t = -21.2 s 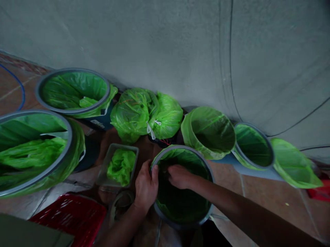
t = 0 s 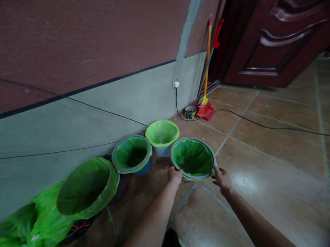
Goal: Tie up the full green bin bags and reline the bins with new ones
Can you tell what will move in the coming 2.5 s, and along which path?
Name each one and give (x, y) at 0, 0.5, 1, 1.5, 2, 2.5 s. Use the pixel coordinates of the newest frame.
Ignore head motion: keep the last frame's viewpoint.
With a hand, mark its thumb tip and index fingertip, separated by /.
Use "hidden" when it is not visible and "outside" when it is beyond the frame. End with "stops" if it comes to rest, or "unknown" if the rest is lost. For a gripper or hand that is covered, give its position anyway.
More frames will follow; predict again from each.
right hand: (213, 165)/(215, 168) (206, 172)/(204, 176) (202, 182)/(199, 188) outside outside outside

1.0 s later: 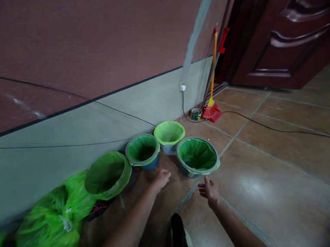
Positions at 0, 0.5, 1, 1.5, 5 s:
blue plastic bin: hidden outside outside outside (121, 239)
green bin bag with rubbish: hidden outside outside outside (114, 241)
left hand: (171, 173)/(169, 173) outside unknown
right hand: (204, 175)/(201, 181) (162, 223)/(161, 227) outside outside unknown

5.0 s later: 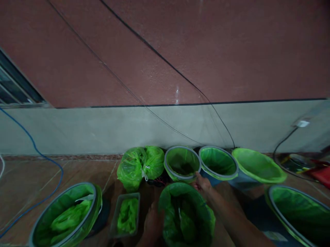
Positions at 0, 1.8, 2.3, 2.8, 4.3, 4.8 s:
green bin bag with rubbish: (186, 215) (185, 212) (186, 210) (187, 208) (194, 214) (195, 211)

